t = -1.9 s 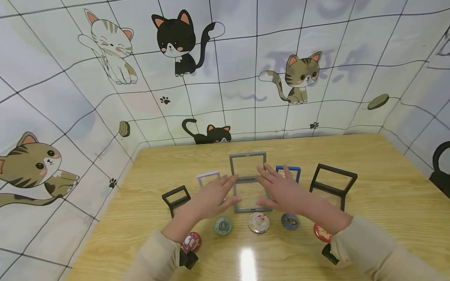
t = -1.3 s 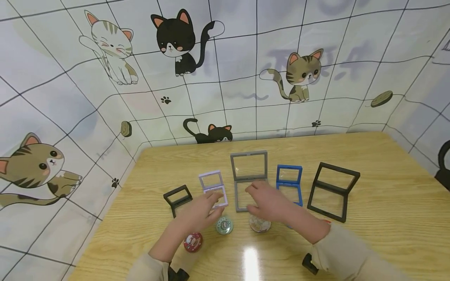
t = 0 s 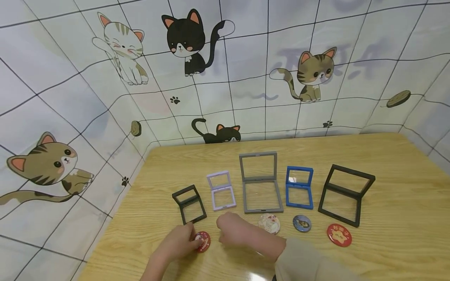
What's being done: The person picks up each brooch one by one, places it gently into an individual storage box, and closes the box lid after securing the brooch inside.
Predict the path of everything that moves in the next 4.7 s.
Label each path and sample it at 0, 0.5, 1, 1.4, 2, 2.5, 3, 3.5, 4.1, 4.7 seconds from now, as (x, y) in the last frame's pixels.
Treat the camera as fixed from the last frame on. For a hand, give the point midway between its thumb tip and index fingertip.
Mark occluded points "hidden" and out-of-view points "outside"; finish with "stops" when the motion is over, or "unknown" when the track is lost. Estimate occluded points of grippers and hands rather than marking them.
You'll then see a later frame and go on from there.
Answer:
dark red round brooch with white figure: (202, 242) (202, 242) (200, 242) (200, 242) (200, 240) (196, 232) (195, 219) (192, 214) stops
left hand: (201, 242) (202, 239) (200, 239) (199, 241) (198, 241) (194, 231) (192, 220) (188, 215) (188, 212) (189, 211)
right hand: (227, 237) (214, 242) (210, 241) (210, 239) (208, 238) (205, 231) (204, 219) (200, 213) (199, 210) (200, 209)

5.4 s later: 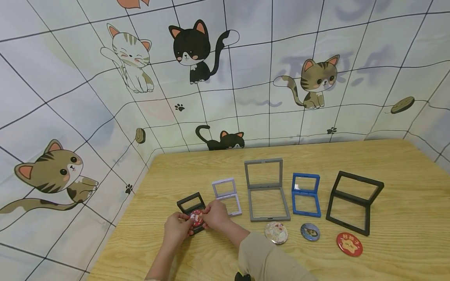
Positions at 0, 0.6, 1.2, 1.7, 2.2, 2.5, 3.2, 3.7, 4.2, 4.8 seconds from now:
left hand: (194, 219) (194, 221) (190, 219) (187, 211) (183, 210) (178, 202) (184, 203) (187, 208) (189, 211) (191, 218)
right hand: (205, 217) (206, 217) (205, 217) (206, 218) (209, 221) (217, 227) (212, 227) stops

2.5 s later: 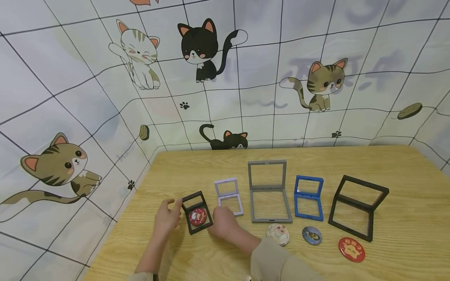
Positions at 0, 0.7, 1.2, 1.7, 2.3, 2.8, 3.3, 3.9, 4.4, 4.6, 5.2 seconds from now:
left hand: (181, 200) (186, 202) (189, 206) (190, 210) (193, 216) (193, 218) (194, 219) stops

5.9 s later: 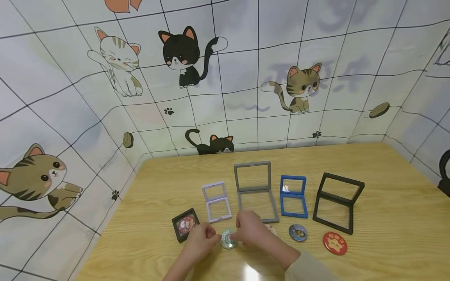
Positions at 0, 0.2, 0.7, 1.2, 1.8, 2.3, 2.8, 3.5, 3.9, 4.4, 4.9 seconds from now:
mint green round brooch: (229, 239) (229, 239) (228, 239) (228, 239) (228, 239) (225, 232) (224, 225) (222, 219) (221, 215) (219, 209) (218, 206)
left hand: (222, 237) (224, 238) (225, 241) (226, 241) (226, 241) (225, 239) (224, 229) (220, 221) (219, 217) (216, 208) (215, 205)
right hand: (237, 236) (239, 241) (238, 240) (237, 240) (237, 240) (233, 233) (231, 227) (229, 221) (229, 216) (227, 211) (226, 208)

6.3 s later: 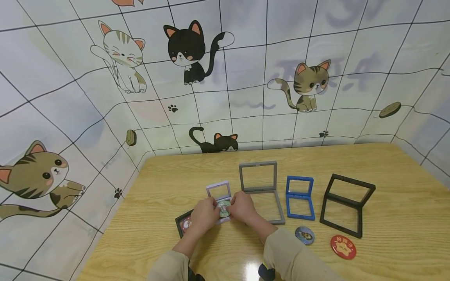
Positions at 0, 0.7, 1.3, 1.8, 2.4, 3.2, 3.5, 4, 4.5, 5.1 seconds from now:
left hand: (221, 209) (221, 209) (221, 210) (216, 207) (213, 185) (213, 189) (213, 190) (215, 196) (217, 203) (220, 210)
right hand: (232, 209) (232, 208) (232, 208) (236, 212) (234, 222) (237, 222) stops

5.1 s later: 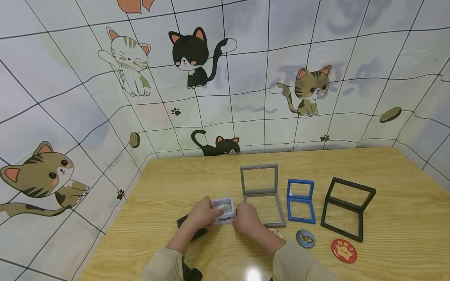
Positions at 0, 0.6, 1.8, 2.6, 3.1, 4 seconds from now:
right hand: (240, 223) (241, 224) (241, 223) (240, 222) (241, 223) (263, 221)

